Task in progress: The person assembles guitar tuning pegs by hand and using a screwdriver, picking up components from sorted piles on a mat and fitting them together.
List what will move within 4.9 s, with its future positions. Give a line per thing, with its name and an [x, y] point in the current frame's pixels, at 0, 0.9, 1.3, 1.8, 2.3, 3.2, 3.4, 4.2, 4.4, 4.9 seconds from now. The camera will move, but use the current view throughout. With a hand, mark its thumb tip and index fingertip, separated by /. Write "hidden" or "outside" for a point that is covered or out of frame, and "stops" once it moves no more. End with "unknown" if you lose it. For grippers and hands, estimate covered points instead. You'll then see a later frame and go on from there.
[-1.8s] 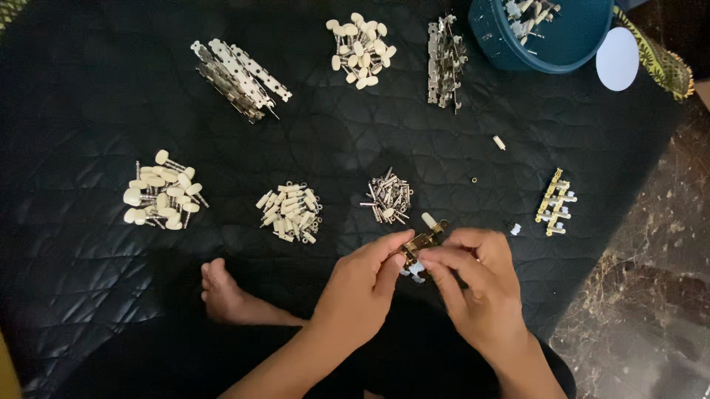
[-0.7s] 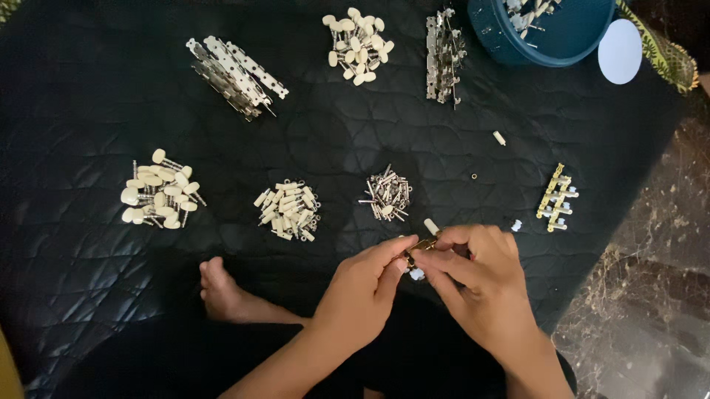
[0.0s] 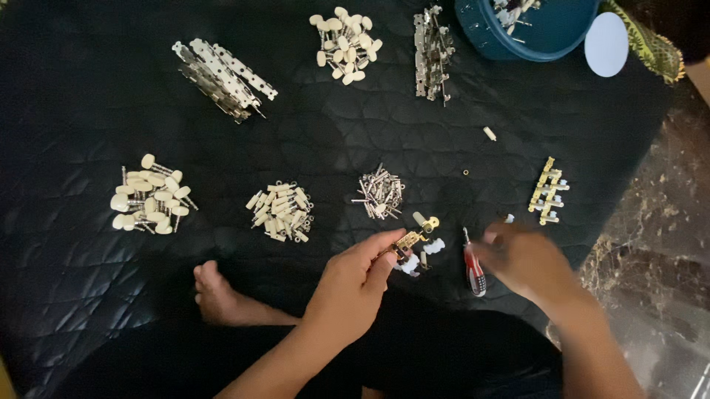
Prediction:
gold tuning machine plate with white knobs: [409, 241] [408, 239] [409, 241] [409, 241] [409, 242] [409, 248] [411, 250] [404, 240] [403, 238] [388, 233]
flag-patterned screwdriver: [474, 267] [495, 315] [463, 303] [460, 302] [459, 299] [457, 307] [461, 303] [450, 301] [457, 295] [430, 283]
left hand: [389, 255]/[404, 231] [384, 256]/[400, 228] [388, 260]/[403, 231] [386, 258]/[403, 231] [387, 259]/[402, 231] [386, 261]/[405, 237] [387, 263]/[406, 240] [382, 257]/[398, 233] [381, 254]/[397, 230] [378, 247]/[386, 223]
right hand: [467, 253]/[484, 258] [496, 333]/[517, 311] [473, 326]/[480, 302] [472, 327]/[478, 301] [471, 324]/[476, 297] [454, 342]/[484, 318] [455, 340]/[491, 302] [456, 343]/[489, 316] [465, 329]/[491, 292] [432, 320]/[455, 284]

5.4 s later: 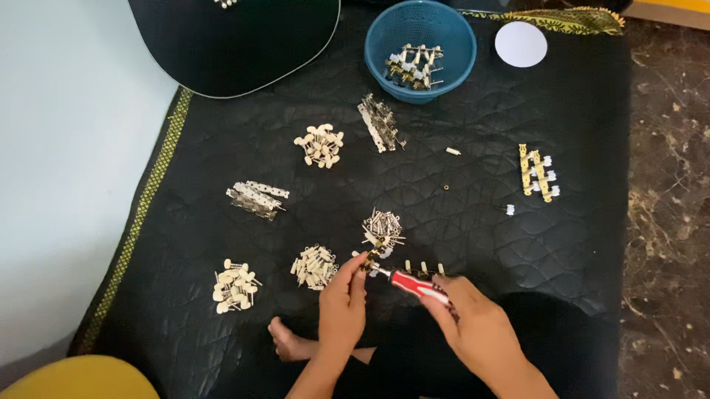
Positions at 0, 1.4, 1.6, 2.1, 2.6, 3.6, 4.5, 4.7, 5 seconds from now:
flag-patterned screwdriver: [413, 285] [409, 296] [409, 299] [406, 300] [404, 299] [402, 295] [404, 298] [397, 292] [406, 300]
right hand: [428, 305]/[432, 277] [412, 324]/[427, 284] [411, 322]/[422, 297] [407, 315]/[412, 302] [406, 313]/[410, 297] [403, 310]/[412, 294] [399, 314]/[409, 294] [400, 309]/[404, 295] [409, 304]/[412, 301]

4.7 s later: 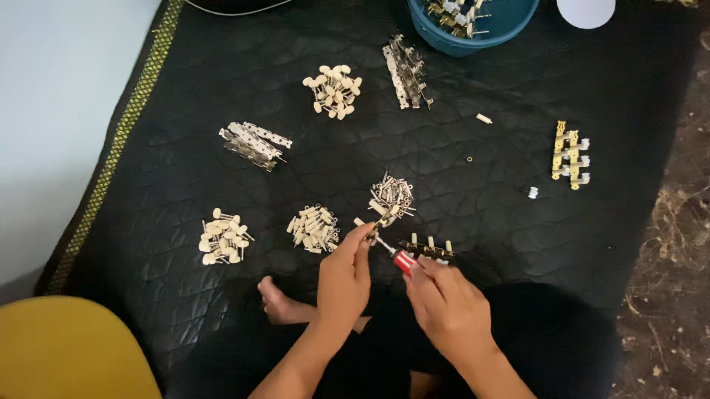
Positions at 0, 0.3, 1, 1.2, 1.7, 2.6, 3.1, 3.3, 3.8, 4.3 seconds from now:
gold tuning machine plate with white knobs: [375, 232] [382, 236] [378, 234] [381, 235] [379, 235] [380, 234] [372, 243] [373, 242] [385, 238] [402, 252]
flag-patterned screwdriver: [405, 263] [412, 271] [414, 271] [409, 273] [406, 263] [412, 272] [408, 274] [407, 276] [420, 274] [474, 266]
left hand: [366, 244]/[372, 224] [371, 253]/[380, 229] [368, 256]/[374, 230] [370, 257]/[375, 232] [370, 252]/[376, 230] [369, 256]/[376, 228] [364, 261]/[370, 234] [364, 262]/[370, 237] [373, 253]/[381, 231] [388, 263]/[402, 250]
right hand: [407, 280]/[413, 266] [415, 275]/[417, 273] [409, 283]/[416, 265] [406, 283]/[413, 273] [406, 277]/[413, 259] [403, 291]/[410, 267] [404, 279]/[402, 264] [408, 285]/[405, 264] [416, 284]/[410, 278] [441, 267]/[449, 269]

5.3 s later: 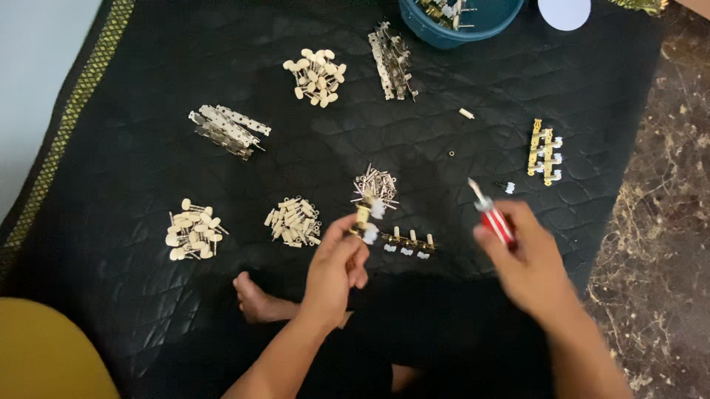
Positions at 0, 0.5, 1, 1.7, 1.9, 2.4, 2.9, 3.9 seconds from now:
gold tuning machine plate with white knobs: [363, 216] [352, 203] [349, 197] [376, 197] [377, 198] [387, 199] stops
flag-patterned screwdriver: [494, 219] [473, 227] stops
white tuning knob with dark shaft: [509, 187] [509, 187] [469, 209] [403, 245] [397, 239] [399, 238] [403, 238] [397, 245]
left hand: [357, 239]/[363, 218] [349, 231]/[349, 206] [350, 235]/[349, 213] [370, 238]/[379, 223] [374, 242]/[382, 229] [376, 244]/[385, 232] [378, 245]/[386, 232] [376, 252]/[380, 238]
right hand: [474, 231]/[484, 214] [468, 205]/[480, 204] [510, 187]/[514, 178] [398, 254]/[404, 238] [393, 248]/[396, 235] [395, 248]/[400, 234] [399, 246]/[405, 235] [393, 256]/[396, 242]

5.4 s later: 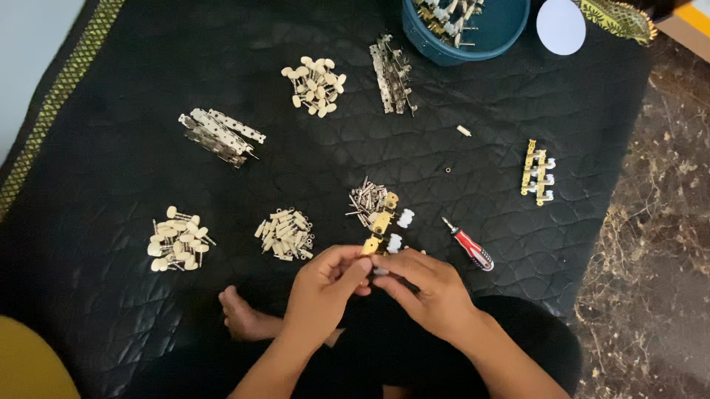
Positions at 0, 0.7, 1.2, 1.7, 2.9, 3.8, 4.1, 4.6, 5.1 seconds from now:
gold tuning machine plate with white knobs: [380, 224] [360, 202] [376, 213] [391, 221] [383, 219] [362, 214] [359, 208] [361, 206] [372, 211]
white tuning knob with dark shaft: [380, 270] [370, 242] [387, 255] [398, 267] [393, 264] [383, 251] [381, 244] [382, 251] [384, 259]
cream roller post: [464, 131] [437, 182] [413, 226] hidden hidden hidden hidden hidden hidden
left hand: [366, 261]/[374, 256] [349, 237]/[356, 229] [363, 254]/[371, 236] [371, 263]/[384, 244] [368, 260]/[377, 242] [360, 250]/[365, 235] [356, 246]/[360, 228] [358, 248]/[360, 228] [366, 255]/[365, 234]
right hand: [381, 283]/[376, 261] [470, 140]/[461, 124] [417, 230]/[426, 217] [397, 246]/[403, 232] [393, 246]/[383, 234] [393, 226]/[381, 216] [451, 175]/[446, 167] [451, 161]/[450, 158] [393, 260]/[386, 250]

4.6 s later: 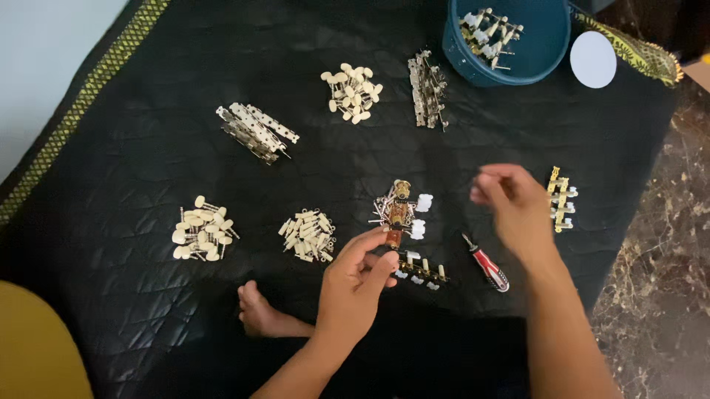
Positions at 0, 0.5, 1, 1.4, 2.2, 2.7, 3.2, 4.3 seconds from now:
gold tuning machine plate with white knobs: [397, 215] [407, 221] [417, 230] [422, 233] [431, 239] [440, 251] [440, 254] [436, 260]
white tuning knob with dark shaft: [413, 262] [415, 270] [417, 278] [417, 278] hidden hidden hidden hidden
cream roller post: hidden hidden [401, 241] [398, 244] [400, 251] [406, 260] stops
left hand: [392, 257]/[393, 236] [399, 264]/[397, 243] [408, 273]/[408, 249] [408, 275]/[409, 251] [410, 283]/[413, 257] [412, 291]/[417, 268] [413, 293]/[417, 268] [404, 290]/[413, 265]
right hand: [484, 180]/[481, 176] [425, 272]/[419, 261] [421, 272]/[417, 261] [422, 272]/[415, 258] [424, 274]/[446, 252] [424, 282]/[423, 235] [424, 283]/[424, 239] [419, 284]/[418, 238]

